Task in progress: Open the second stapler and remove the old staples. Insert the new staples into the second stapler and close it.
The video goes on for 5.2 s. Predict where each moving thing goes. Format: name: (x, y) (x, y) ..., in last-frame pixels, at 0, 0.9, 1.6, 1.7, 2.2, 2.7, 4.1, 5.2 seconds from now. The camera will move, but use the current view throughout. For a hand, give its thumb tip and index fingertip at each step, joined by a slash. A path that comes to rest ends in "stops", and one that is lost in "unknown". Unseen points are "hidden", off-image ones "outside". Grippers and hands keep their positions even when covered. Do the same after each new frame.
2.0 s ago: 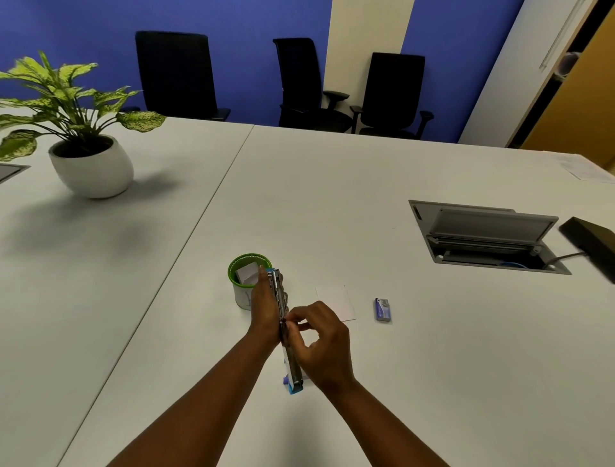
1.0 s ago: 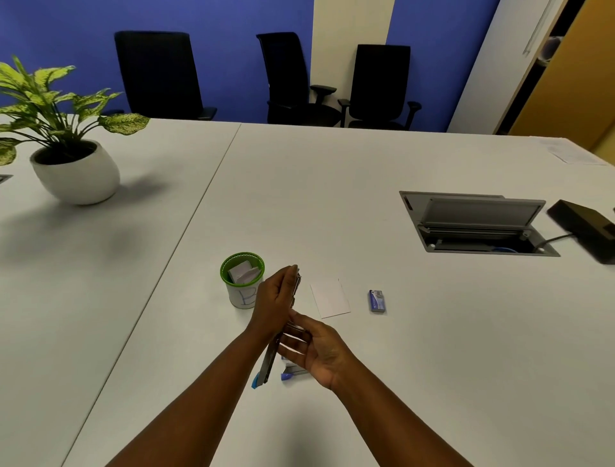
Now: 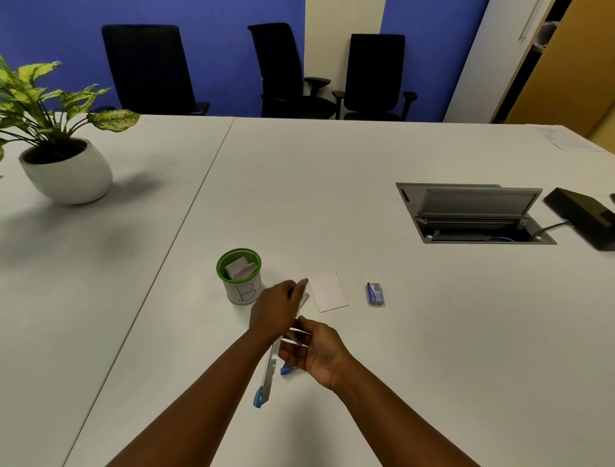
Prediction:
metal stapler with light-blue tips: (279, 345) (260, 343) (276, 322) (281, 316) (280, 331) (291, 321) (364, 309) (351, 311)
small clump of old staples: hidden hidden hidden hidden hidden hidden (358, 365) (344, 335)
left hand: (305, 277)/(299, 301) (244, 286)/(260, 302) (236, 289)/(254, 292) (238, 288)/(255, 292) (254, 277)/(273, 288) (252, 282)/(274, 289) (299, 332)/(294, 329) (281, 310)/(279, 313)
right hand: (298, 320)/(282, 323) (342, 362)/(338, 346) (304, 364)/(293, 327) (311, 338)/(298, 313) (290, 314)/(288, 297) (285, 331)/(293, 317) (378, 328)/(366, 322) (342, 338)/(334, 334)

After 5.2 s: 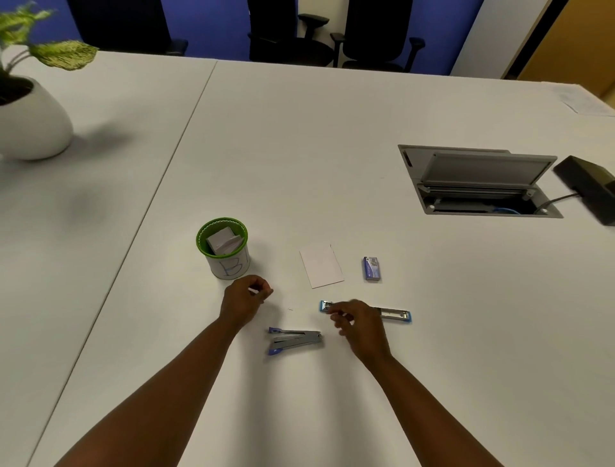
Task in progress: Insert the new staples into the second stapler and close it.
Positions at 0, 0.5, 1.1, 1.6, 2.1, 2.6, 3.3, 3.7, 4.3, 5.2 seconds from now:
left hand: (270, 287)/(268, 289) (244, 304)/(244, 283) (243, 300)/(244, 283) (245, 306)/(246, 283) (246, 315)/(243, 283) (247, 315)/(239, 287) (247, 312)/(247, 282) stops
right hand: (336, 318)/(328, 314) (298, 303)/(296, 307) (294, 297)/(289, 303) (303, 294)/(299, 297) (240, 222)/(233, 220) (255, 227)/(250, 223) (293, 311)/(292, 306) (298, 304)/(293, 302) (294, 305)/(293, 303) (295, 297)/(291, 299)

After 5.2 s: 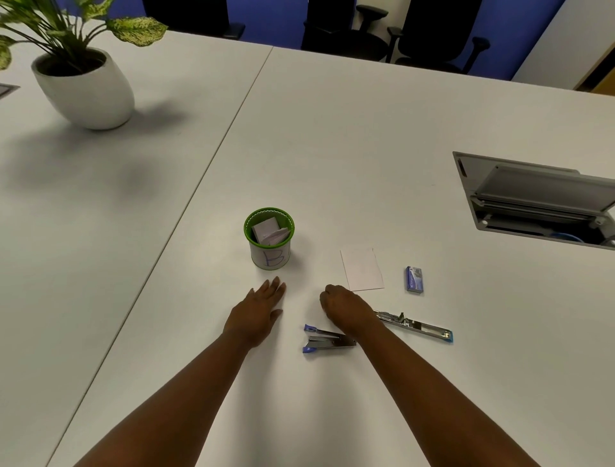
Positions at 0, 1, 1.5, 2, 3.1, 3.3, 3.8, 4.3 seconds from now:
right hand: (332, 297)/(327, 298) (330, 307)/(333, 308) (338, 305)/(336, 302) (343, 307)/(337, 299) (330, 304)/(330, 301) (337, 302)/(335, 303) (327, 304)/(323, 302) (335, 303)/(327, 310)

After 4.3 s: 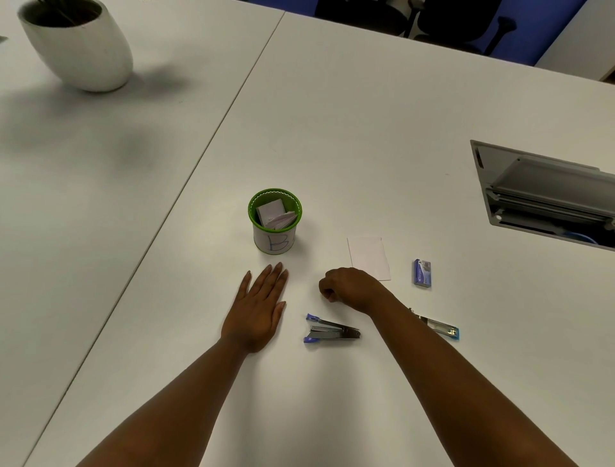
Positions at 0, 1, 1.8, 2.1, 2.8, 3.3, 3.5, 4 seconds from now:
right hand: (339, 293)/(331, 299) (335, 296)/(333, 295) (357, 293)/(341, 290) (339, 261)/(337, 268) (290, 199)/(285, 203) (371, 254)/(369, 252) (411, 270)/(416, 258) (422, 283)/(412, 271)

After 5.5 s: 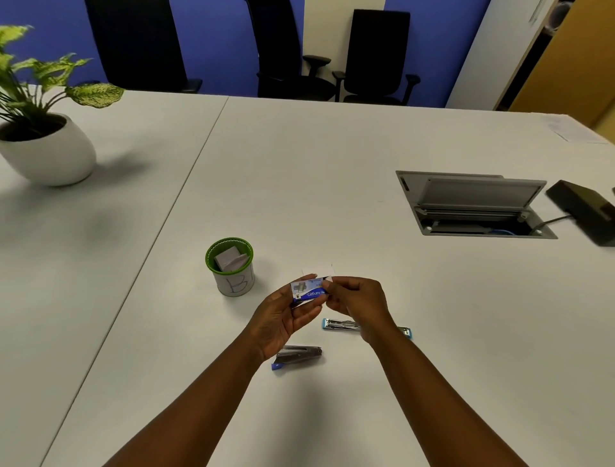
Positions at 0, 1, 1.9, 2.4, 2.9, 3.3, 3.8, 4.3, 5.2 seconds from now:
small blue staple box: (309, 290) (314, 291) (315, 294) (335, 358) (338, 381) stops
strip of new staples: hidden hidden (354, 275) (363, 342) (362, 338) (350, 332) (329, 335) (333, 330) (368, 354)
left hand: (295, 285)/(314, 280) (296, 288)/(317, 286) (300, 289)/(318, 286) (324, 355)/(340, 346) (320, 371)/(327, 367) (321, 358)/(320, 360) (327, 329)/(335, 331) (327, 326)/(339, 330) (317, 329)/(328, 330)
right hand: (323, 280)/(326, 281) (337, 282)/(342, 286) (358, 274)/(352, 263) (367, 344)/(356, 336) (363, 344)/(355, 331) (349, 338)/(344, 325) (330, 339)/(327, 324) (323, 339)/(327, 320) (372, 362)/(363, 348)

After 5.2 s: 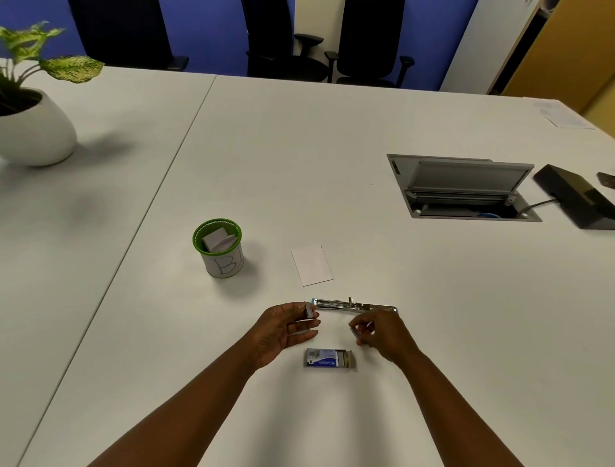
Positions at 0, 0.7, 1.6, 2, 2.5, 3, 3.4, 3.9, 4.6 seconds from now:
strip of new staples: (309, 310) (324, 324) hidden hidden hidden hidden hidden hidden hidden
left hand: (305, 308)/(316, 308) (328, 310)/(330, 314) (320, 362)/(321, 341) (322, 359)/(321, 341) (321, 360)/(322, 341) (320, 361)/(320, 342) (322, 361)/(319, 343) (324, 366)/(321, 342) (327, 355)/(324, 335)
right hand: (359, 339)/(351, 326) (334, 326)/(332, 303) (343, 368)/(343, 350) (338, 368)/(339, 350) (342, 368)/(341, 352) (341, 365)/(337, 343) (343, 360)/(341, 353) (349, 352)/(346, 353) (338, 344)/(341, 339)

